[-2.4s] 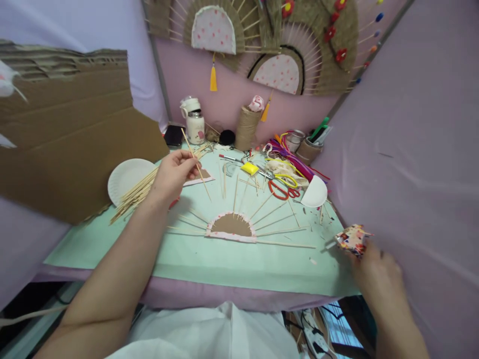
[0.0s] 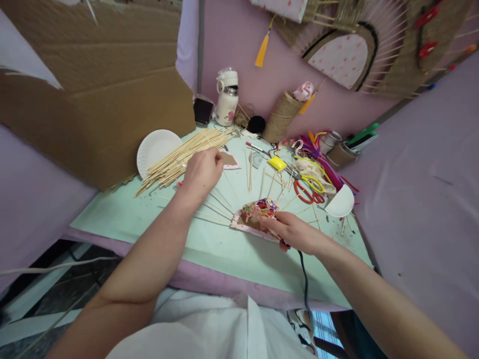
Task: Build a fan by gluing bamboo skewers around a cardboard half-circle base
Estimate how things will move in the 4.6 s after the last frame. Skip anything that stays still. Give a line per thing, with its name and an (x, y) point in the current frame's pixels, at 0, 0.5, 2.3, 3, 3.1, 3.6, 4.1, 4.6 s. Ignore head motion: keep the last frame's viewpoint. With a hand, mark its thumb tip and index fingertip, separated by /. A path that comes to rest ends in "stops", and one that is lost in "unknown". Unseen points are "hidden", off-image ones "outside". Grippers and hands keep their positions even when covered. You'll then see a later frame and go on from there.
floral hot glue gun: (266, 211) (266, 213) (384, 251) (373, 255) (374, 255) (402, 267) stops
bamboo skewer: (225, 177) (225, 178) (223, 192) (225, 188) (224, 190) stops
left hand: (218, 161)/(223, 163) (218, 161)/(223, 163) (224, 176)/(225, 179) (223, 175)/(223, 180) (222, 175)/(223, 180) (221, 178)/(222, 182) (222, 180)/(220, 186) (230, 184)/(233, 185)
right hand: (258, 216)/(270, 232) (258, 218)/(272, 234) (358, 252)/(362, 259) (363, 257)/(375, 249) (364, 256)/(378, 247) (330, 247)/(338, 231) (263, 245)/(261, 229) (249, 242)/(251, 226)

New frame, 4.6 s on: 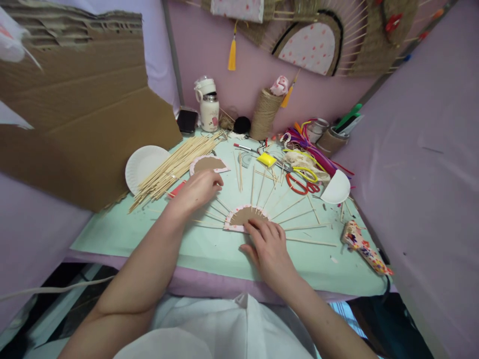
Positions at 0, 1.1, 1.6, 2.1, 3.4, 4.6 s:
bamboo skewer: (215, 197) (222, 207) (224, 206) (222, 207) hidden hidden
small red box: (177, 190) (177, 190) (177, 190) (177, 190) (177, 190) (163, 190)
left hand: (218, 187)/(222, 189) (216, 202)/(222, 207) (216, 203)/(220, 208) (214, 205)/(216, 210) unknown
right hand: (243, 242)/(243, 225) (248, 228)/(245, 214) (231, 188)/(226, 186) (201, 170)/(192, 172) (191, 170)/(182, 165) (173, 193)/(169, 189)

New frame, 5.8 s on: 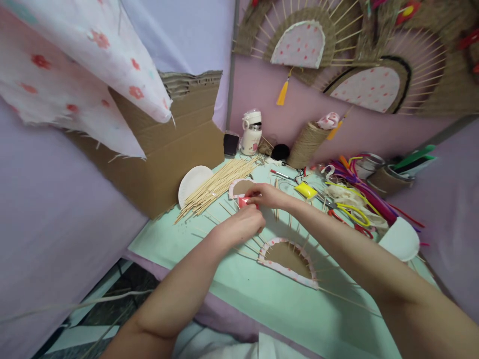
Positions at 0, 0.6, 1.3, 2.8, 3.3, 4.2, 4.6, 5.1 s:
bamboo skewer: (238, 210) (258, 237) hidden (243, 216) (245, 219) (245, 218) (247, 217) (249, 216)
right hand: (247, 201)/(246, 201) (249, 197)/(244, 198) (268, 210)/(261, 210) (274, 231)/(267, 230) (275, 271)/(271, 240) (273, 227)/(263, 229) (277, 228)/(277, 239) (281, 231)/(284, 243)

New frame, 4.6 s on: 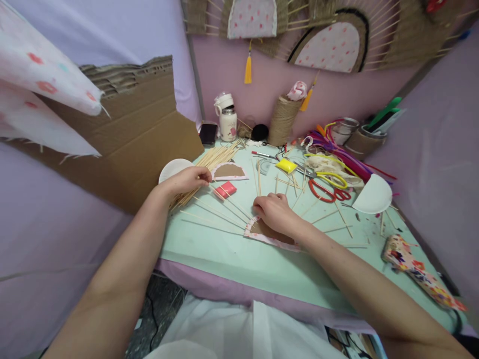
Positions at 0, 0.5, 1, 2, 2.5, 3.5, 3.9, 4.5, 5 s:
bamboo skewer: (228, 200) (230, 199) (230, 200) (247, 215) (248, 215) (248, 212) (244, 208) (238, 200) (238, 200)
left hand: (208, 184)/(210, 183) (210, 182)/(213, 182) (211, 184)/(213, 181) (240, 210)/(240, 220) stops
right hand: (257, 205)/(259, 215) (262, 207)/(266, 217) (260, 210)/(262, 215) (276, 238)/(273, 242) (273, 241)/(270, 244) (289, 238)/(287, 238) (359, 221)/(356, 223) (307, 234)/(303, 234) (269, 220)/(263, 221)

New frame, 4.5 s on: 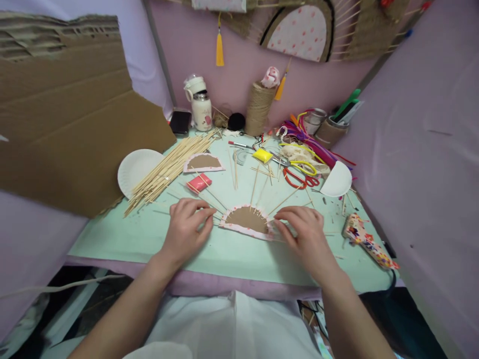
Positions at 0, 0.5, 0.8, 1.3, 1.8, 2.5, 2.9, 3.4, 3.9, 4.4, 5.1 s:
bamboo skewer: (210, 191) (210, 191) (210, 191) (223, 202) (224, 207) (223, 208) (223, 208) (223, 208) (223, 209) (222, 208) (222, 204)
left hand: (209, 215)/(215, 213) (201, 204)/(211, 203) (207, 190)/(221, 195) (222, 197)/(227, 204) (220, 199)/(224, 209) (218, 201)/(223, 211) (217, 201)/(223, 211) (218, 201)/(222, 211) (216, 200)/(222, 211) (219, 201)/(224, 210) (219, 196)/(222, 205)
right hand: (277, 221)/(274, 221) (243, 210)/(238, 212) (243, 208)/(234, 212) (245, 214)/(235, 218) (246, 213)/(233, 216) (243, 214)/(232, 217) (243, 214)/(232, 217) (241, 215)/(232, 218) (241, 215)/(232, 218) (245, 211)/(236, 211) (303, 205)/(295, 202)

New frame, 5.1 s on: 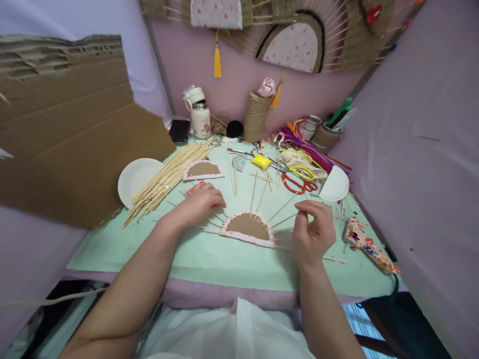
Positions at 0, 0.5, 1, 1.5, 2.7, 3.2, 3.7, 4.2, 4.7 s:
bamboo skewer: (223, 211) (223, 211) (223, 212) (223, 212) (211, 197) stops
left hand: (220, 203)/(222, 212) (221, 203)/(222, 212) (219, 203)/(222, 214) (218, 203)/(223, 213) (212, 207)/(213, 219) (212, 208)/(214, 219) (211, 208)/(214, 218) (211, 209)/(214, 219) (216, 209)/(220, 216)
right hand: (303, 211)/(296, 209) (311, 214)/(304, 212) (307, 214)/(300, 213) (304, 215)/(297, 213) (227, 209)/(228, 217) (228, 208)/(229, 216) (228, 207)/(229, 216) (227, 207)/(229, 216) (244, 223)/(242, 226)

